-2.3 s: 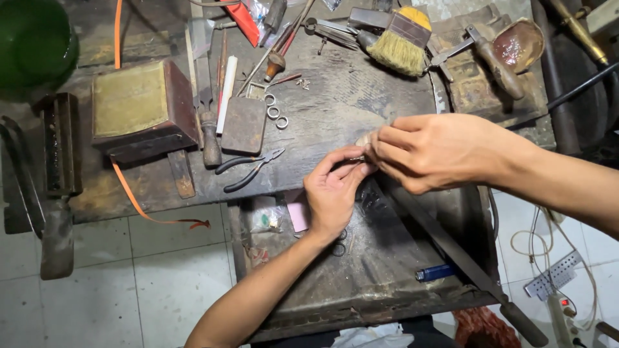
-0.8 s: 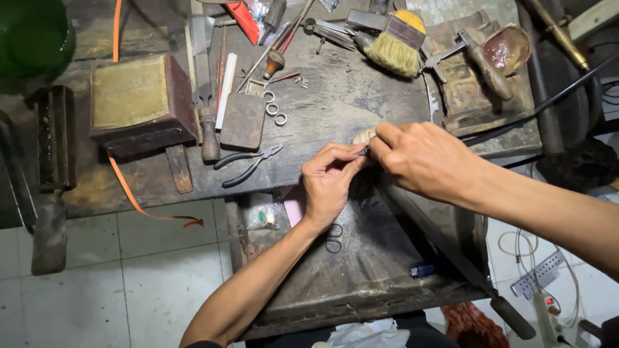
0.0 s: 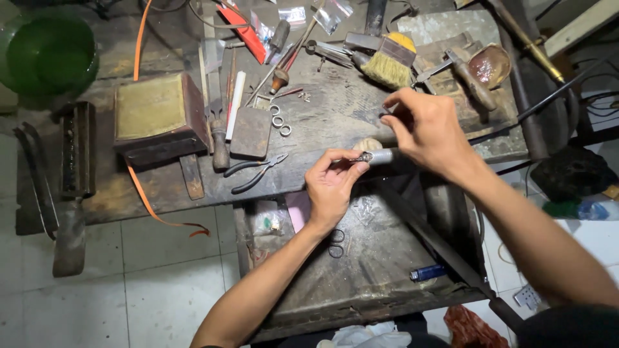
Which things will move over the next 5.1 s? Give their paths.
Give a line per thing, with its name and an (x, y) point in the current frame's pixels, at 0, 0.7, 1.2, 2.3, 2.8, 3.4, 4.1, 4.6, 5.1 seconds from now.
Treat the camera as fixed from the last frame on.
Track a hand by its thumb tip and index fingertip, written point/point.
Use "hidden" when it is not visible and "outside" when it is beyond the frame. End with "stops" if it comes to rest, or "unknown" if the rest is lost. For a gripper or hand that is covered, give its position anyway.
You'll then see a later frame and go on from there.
silver flex-shaft rotary handpiece: (381, 157) (407, 172) (403, 171) (399, 171) (400, 171) (402, 173) (414, 173) (420, 178) (421, 178)
small metal T-shaped chuck key: (387, 110) (359, 92) stops
white wax stick: (235, 105) (235, 105) (235, 105) (235, 105) (235, 105) (235, 105) (235, 105) (240, 85) (237, 75)
left hand: (365, 164)/(357, 155) (397, 203)/(381, 165) (333, 161)/(335, 129) (341, 146)/(346, 129) (341, 144)/(347, 128) (321, 138)/(333, 126) (341, 142)/(342, 129) (243, 92)/(236, 91) (250, 79)/(245, 68)
right hand: (385, 125)/(382, 114) (422, 165)/(411, 155) (396, 174)/(412, 155) (391, 175)/(408, 157) (391, 175)/(408, 156) (393, 173)/(414, 162) (406, 172)/(427, 160) (412, 175)/(433, 164) (413, 175)/(433, 162)

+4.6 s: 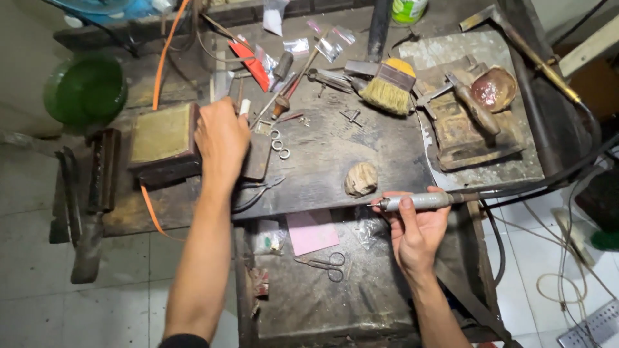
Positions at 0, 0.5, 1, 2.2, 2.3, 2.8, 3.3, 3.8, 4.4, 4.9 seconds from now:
silver flex-shaft rotary handpiece: (416, 202) (416, 202) (428, 181) (417, 188) (418, 188) (417, 187) (418, 188) (432, 187) (431, 186) (438, 137)
white wax stick: (244, 109) (233, 103) (346, 200) (350, 204) (349, 203) (349, 203) (348, 202) (270, 116) (240, 134) (240, 134)
silver ring: (283, 154) (283, 154) (283, 154) (283, 154) (283, 154) (283, 154) (283, 154) (283, 154) (287, 150) (362, 160)
left hand: (243, 117)/(236, 116) (238, 108)/(235, 97) (356, 200)/(361, 185) (362, 203)/(368, 193) (361, 202)/(367, 193) (362, 203)/(367, 192) (359, 201)/(364, 190) (268, 127)/(266, 109) (297, 157)/(293, 158) (363, 161)/(366, 152)
right hand: (407, 199)/(430, 188) (408, 199)/(429, 186) (421, 177)/(440, 163) (408, 186)/(430, 172) (409, 186)/(430, 172) (408, 186)/(428, 173) (409, 186)/(431, 174) (423, 182)/(445, 171) (433, 178)/(446, 171) (444, 120)/(458, 119)

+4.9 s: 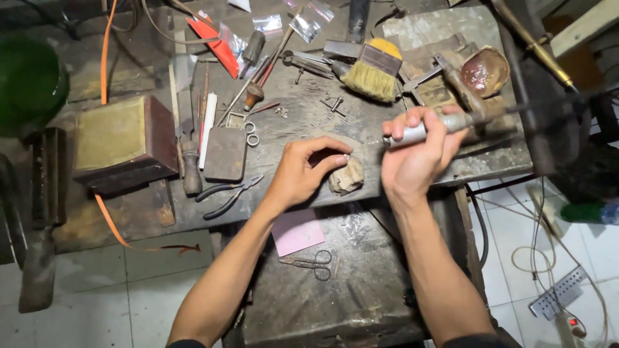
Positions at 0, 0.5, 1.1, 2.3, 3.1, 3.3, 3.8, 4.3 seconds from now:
silver flex-shaft rotary handpiece: (427, 130) (405, 130) (407, 143) (406, 139) (402, 136) (402, 134) (413, 137) (407, 139)
right hand: (433, 111)/(448, 108) (435, 103)/(405, 119) (436, 114)/(406, 131) (407, 112)/(407, 128) (402, 110)/(405, 122) (403, 108)/(405, 119) (420, 109)/(418, 120) (414, 109)/(413, 124)

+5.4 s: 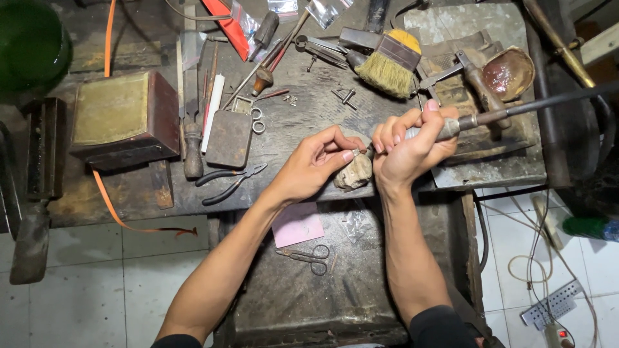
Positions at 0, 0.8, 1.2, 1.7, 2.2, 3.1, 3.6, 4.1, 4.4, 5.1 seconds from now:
silver flex-shaft rotary handpiece: (418, 133) (415, 131) (415, 133) (415, 134) (415, 133) (414, 138) (415, 149) (452, 164) (454, 159) (444, 153)
silver ring: (355, 153) (355, 153) (356, 154) (355, 153) (356, 152) (356, 151) (356, 153) (354, 153) (327, 145) (321, 145)
left hand: (352, 154)/(355, 148) (353, 155)/(355, 149) (353, 155)/(354, 150) (354, 155)/(355, 150) (354, 155)/(353, 150) (355, 154)/(355, 149) (354, 154)/(354, 149) (350, 155)/(350, 147) (326, 150)/(329, 144) (383, 173)/(381, 166)
right hand: (431, 103)/(430, 118) (412, 102)/(411, 122) (411, 103)/(411, 126) (412, 104)/(411, 129) (410, 105)/(410, 127) (414, 111)/(413, 131) (420, 118)/(420, 137) (469, 131)/(459, 154) (473, 127)/(459, 152) (455, 122)/(448, 144)

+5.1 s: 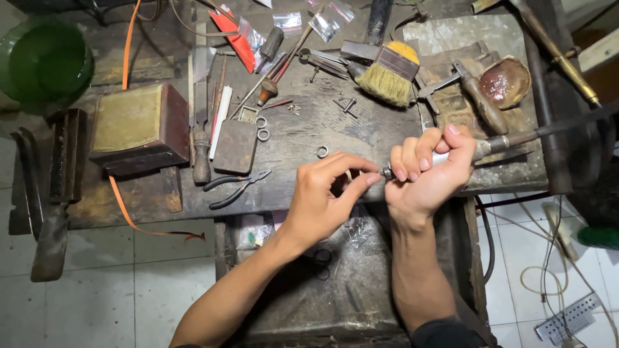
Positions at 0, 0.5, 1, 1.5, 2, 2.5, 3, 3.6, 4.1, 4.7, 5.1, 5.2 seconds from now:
silver flex-shaft rotary handpiece: (440, 159) (439, 159) (446, 158) (449, 157) (449, 156) (432, 157) (425, 156) (433, 154) (439, 153) (434, 147) (425, 145) (426, 144)
white wax stick: (220, 123) (220, 123) (220, 123) (220, 123) (213, 86) (344, 178) (358, 183) (278, 110) stops
silver ring: (263, 134) (263, 134) (263, 134) (263, 134) (263, 134) (263, 134) (263, 134) (263, 135) (263, 135) (314, 146) (354, 154) (354, 154)
left hand: (379, 177)/(377, 171) (363, 174)/(367, 193) (340, 234)/(336, 230) (258, 137)/(258, 129) (214, 90)/(210, 84) (340, 158)/(343, 139) (355, 166)/(361, 147) (280, 96)/(275, 77) (263, 147)/(266, 133) (338, 152)/(336, 153) (355, 156)/(353, 158) (355, 157)/(353, 157)
right hand: (450, 128)/(443, 150) (447, 127)/(444, 148) (455, 128)/(451, 149) (459, 127)/(455, 148) (457, 127)/(453, 149) (435, 127)/(432, 148) (429, 123)/(427, 145) (438, 124)/(436, 145) (445, 123)/(443, 144) (439, 120)/(435, 139) (431, 117)/(426, 136) (430, 117)/(426, 136)

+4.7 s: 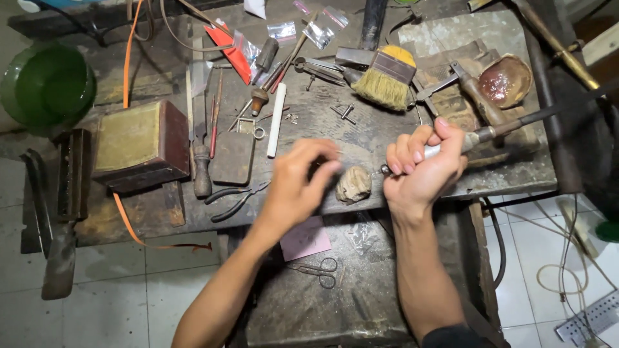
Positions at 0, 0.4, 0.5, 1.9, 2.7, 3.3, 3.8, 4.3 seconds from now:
silver flex-shaft rotary handpiece: (433, 152) (424, 150) (425, 149) (412, 155) (409, 149) stops
silver ring: (312, 154) (353, 161) (353, 161) (354, 166) stops
left hand: (336, 161)/(334, 161) (353, 163)/(351, 166) (353, 165)/(352, 165) stops
right hand: (437, 123)/(434, 143) (429, 121)/(425, 141) (428, 121)/(424, 141) (421, 125)/(417, 146) (410, 120)/(410, 140) (403, 120)/(405, 138) stops

